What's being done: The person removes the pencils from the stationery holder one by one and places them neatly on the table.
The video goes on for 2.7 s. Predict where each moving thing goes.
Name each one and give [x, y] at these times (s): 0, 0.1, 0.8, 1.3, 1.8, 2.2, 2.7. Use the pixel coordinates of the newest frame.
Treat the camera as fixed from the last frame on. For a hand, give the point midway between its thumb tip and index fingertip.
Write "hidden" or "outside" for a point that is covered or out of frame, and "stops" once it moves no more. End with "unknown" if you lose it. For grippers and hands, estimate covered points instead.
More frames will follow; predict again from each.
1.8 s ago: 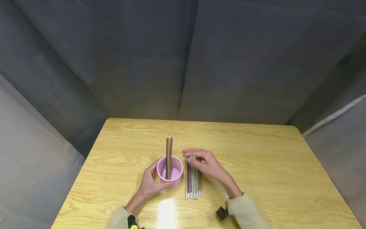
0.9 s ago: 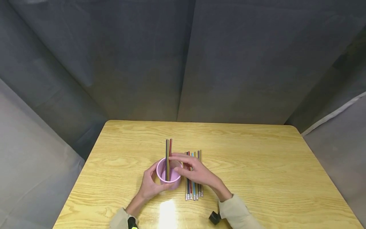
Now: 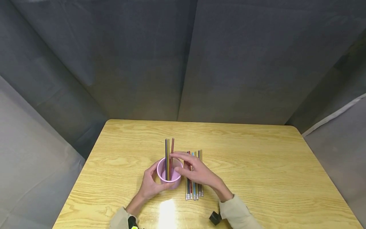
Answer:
red pencil: [172, 160] [172, 160] [176, 158] [181, 153] [186, 151] [190, 153] [197, 155]
right hand: [182, 161] [182, 161] [185, 157] [192, 151] [197, 147] [201, 145] [206, 148]

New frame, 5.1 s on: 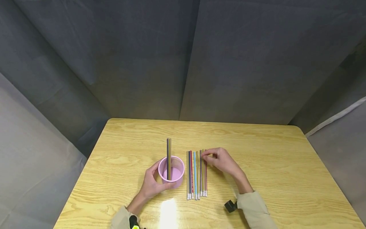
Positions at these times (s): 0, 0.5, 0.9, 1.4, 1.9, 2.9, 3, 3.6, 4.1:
yellow pencil: [170, 160] [170, 160] [170, 160] [170, 160] [171, 160] [174, 160] [176, 159] [179, 157] [184, 153]
right hand: [210, 156] [201, 154] [192, 156] [183, 159] [181, 160] [184, 158] [184, 157] [189, 154] [194, 149]

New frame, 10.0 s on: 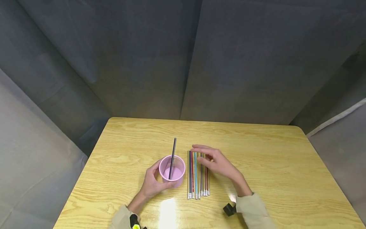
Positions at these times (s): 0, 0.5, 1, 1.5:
right hand: [202, 154] [193, 154] [185, 158] unknown

